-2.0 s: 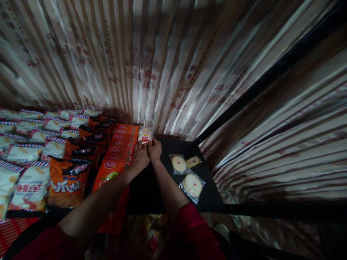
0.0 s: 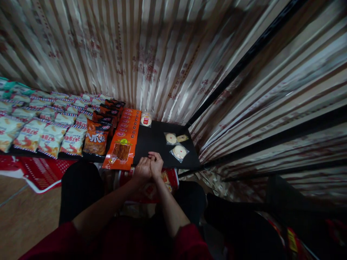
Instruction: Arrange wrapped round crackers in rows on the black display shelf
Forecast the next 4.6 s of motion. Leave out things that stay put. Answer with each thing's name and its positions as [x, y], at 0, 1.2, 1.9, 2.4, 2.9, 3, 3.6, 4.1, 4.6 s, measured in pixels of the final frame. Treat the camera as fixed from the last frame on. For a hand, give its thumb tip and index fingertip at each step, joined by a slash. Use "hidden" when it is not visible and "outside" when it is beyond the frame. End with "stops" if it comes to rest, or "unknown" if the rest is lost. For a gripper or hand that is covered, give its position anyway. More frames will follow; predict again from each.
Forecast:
wrapped round cracker with red label: hidden hidden hidden hidden hidden hidden [149, 174] [155, 177] [154, 167]
left hand: [151, 164]/[153, 162] [133, 177]/[134, 174] [134, 175]/[136, 174] [135, 177]/[138, 175] unknown
right hand: [154, 156]/[149, 154] [136, 173]/[133, 170] [135, 171]/[135, 170] [136, 173]/[138, 172] [140, 172]/[139, 171] [142, 173]/[140, 172] unknown

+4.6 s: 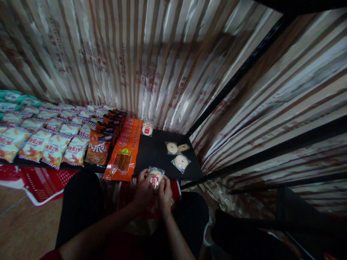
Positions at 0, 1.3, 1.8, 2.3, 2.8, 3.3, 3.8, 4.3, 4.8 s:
wrapped round cracker with red label: [155, 178] [151, 163] [151, 158] [150, 152] [150, 147] [149, 141] [149, 138] [148, 134] [148, 132]
left hand: [151, 179]/[155, 177] [146, 168]/[148, 159] [147, 164]/[146, 156] [149, 159]/[148, 152] [149, 154]/[148, 148] [149, 149]/[148, 144] [149, 143]/[148, 140] [148, 140]/[148, 136] [148, 137]/[147, 134]
right hand: [164, 181]/[162, 177] [155, 167]/[156, 162] [155, 162]/[156, 159] [155, 157]/[155, 154] [154, 152]/[154, 149] [154, 146]/[153, 143] [153, 142]/[152, 140] [152, 139]/[152, 137] [152, 137]/[152, 135]

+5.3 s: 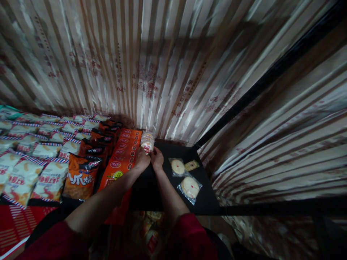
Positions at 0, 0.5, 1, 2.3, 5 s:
left hand: [146, 154]/[146, 150] [148, 153]/[147, 150] [148, 154]/[147, 150] [156, 188]/[161, 187] [128, 220]/[132, 219]
right hand: [152, 152]/[152, 148] [152, 152]/[153, 147] [152, 152]/[152, 148] [155, 185]/[154, 176] unknown

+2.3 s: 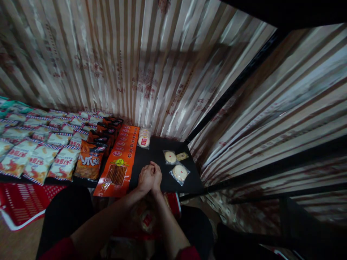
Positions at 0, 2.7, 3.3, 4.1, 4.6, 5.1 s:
large red bag of crackers: [145, 217] [146, 215] [145, 217] [141, 214] stops
left hand: [152, 170]/[156, 170] [128, 201]/[131, 201] [129, 245]/[137, 223] unknown

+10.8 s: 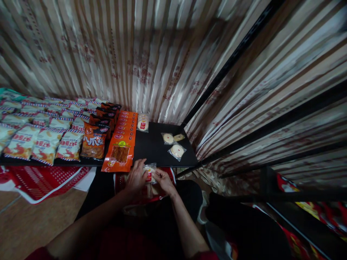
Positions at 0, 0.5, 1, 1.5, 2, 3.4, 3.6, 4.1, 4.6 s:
wrapped round cracker with red label: [150, 174] [153, 161] [150, 153] [149, 147] [148, 142] [145, 131] stops
left hand: [145, 171]/[147, 160] [147, 162]/[145, 148] [145, 152]/[145, 146] [144, 149]/[143, 142] [145, 150]/[145, 141] [145, 140]/[143, 131] stops
right hand: [152, 175]/[149, 175] [156, 160]/[153, 160] [153, 155]/[153, 157] [153, 150]/[153, 151] [151, 144]/[151, 145] [148, 133]/[148, 131] stops

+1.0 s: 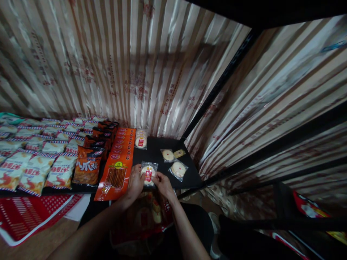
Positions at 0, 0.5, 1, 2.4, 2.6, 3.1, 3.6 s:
wrapped round cracker with red label: [148, 174] [147, 167] [145, 161] [142, 148] [142, 147] stops
left hand: [142, 173]/[142, 166] [142, 170]/[140, 161] [143, 170]/[143, 160] [143, 158]/[141, 148] stops
right hand: [151, 177]/[151, 178] [151, 170]/[151, 171] [149, 163]/[149, 164] [146, 150]/[146, 147] stops

